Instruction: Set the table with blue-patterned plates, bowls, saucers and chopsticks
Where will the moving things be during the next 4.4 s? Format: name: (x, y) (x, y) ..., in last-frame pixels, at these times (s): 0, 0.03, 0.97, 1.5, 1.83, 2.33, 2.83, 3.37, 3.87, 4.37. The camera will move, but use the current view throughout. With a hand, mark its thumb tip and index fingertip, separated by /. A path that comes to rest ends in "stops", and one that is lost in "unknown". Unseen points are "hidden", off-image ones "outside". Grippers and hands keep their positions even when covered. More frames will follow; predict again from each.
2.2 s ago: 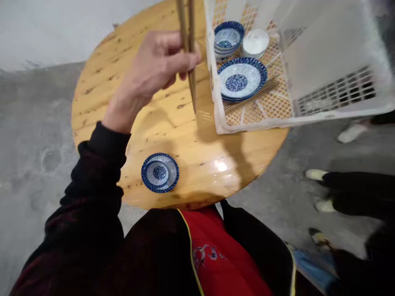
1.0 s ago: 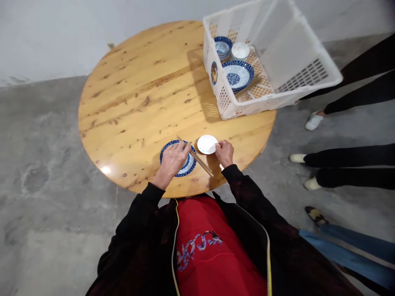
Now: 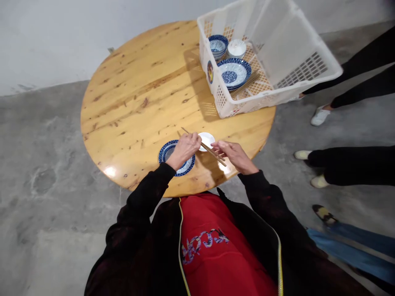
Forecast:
left hand: (194, 142)/(196, 141) (196, 142)/(198, 142) (199, 140)/(203, 137) (201, 140)/(203, 139) (201, 140)/(202, 141) (191, 136)/(194, 129) (160, 166)/(162, 174) (166, 160)/(164, 170) (143, 163)/(145, 170) (143, 156)/(142, 159)
right hand: (216, 143)/(212, 147) (213, 147)/(210, 150) (209, 156)/(207, 161) (209, 156)/(207, 161) (209, 156)/(207, 161) (210, 158)/(211, 158) (190, 166)/(190, 169) (187, 161)/(190, 166) (257, 54)/(259, 57) (243, 73)/(246, 73)

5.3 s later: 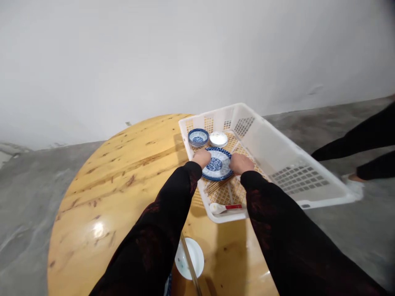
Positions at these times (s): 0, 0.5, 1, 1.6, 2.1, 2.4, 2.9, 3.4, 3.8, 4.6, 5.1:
blue-patterned plate: (215, 164) (184, 184) (127, 221) (71, 284) (77, 234) (85, 217) (89, 210) (90, 204) (90, 204) (91, 196) (88, 194)

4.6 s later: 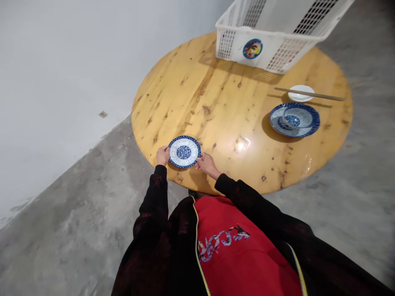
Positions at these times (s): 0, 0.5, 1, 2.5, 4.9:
blue-patterned bowl: hidden hidden hidden (232, 32) (191, 143)
left hand: (169, 149)/(171, 153) (169, 146)/(170, 151) (167, 142)/(168, 144) (230, 104)/(236, 87) (180, 148)/(181, 146)

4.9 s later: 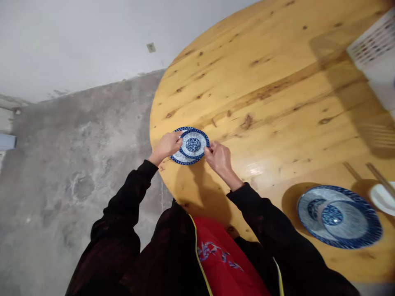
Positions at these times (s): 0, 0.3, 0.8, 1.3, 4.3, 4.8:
left hand: (179, 140)/(184, 138) (174, 140)/(179, 140) (173, 131)/(171, 128) (231, 160)/(222, 147) outside unknown
right hand: (205, 147)/(206, 151) (199, 148)/(199, 151) (211, 146)/(214, 146) outside outside unknown

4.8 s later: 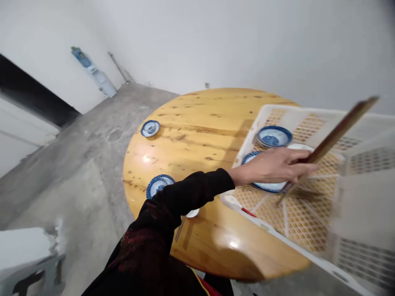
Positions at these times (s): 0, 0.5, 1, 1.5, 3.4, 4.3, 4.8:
small white saucer: (252, 190) (159, 217) (137, 165) (147, 148) (154, 142) stops
pair of wooden chopsticks: (321, 150) (104, 176) (97, 167) (107, 141) (132, 142) (150, 144) (151, 143)
left hand: (321, 169)/(315, 177) (110, 179)/(116, 178) (103, 166)/(108, 164) (113, 142)/(117, 142) (134, 144)/(135, 148) (145, 147)/(142, 147) (144, 146)/(141, 147)

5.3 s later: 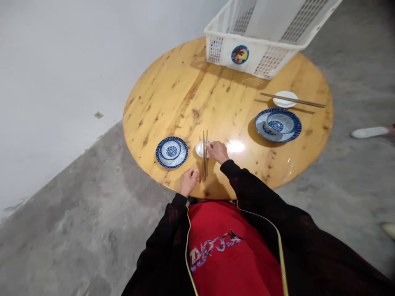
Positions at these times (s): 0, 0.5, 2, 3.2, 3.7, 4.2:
left hand: (196, 170)/(197, 176) (206, 170)/(206, 178) (172, 168)/(174, 171) (161, 161)/(164, 164) (269, 180)/(258, 177) (305, 154)/(291, 155)
right hand: (207, 145)/(208, 152) (206, 143)/(206, 146) (221, 146)/(222, 153) (254, 177)/(249, 181) (330, 206)/(317, 210) outside/(386, 146)

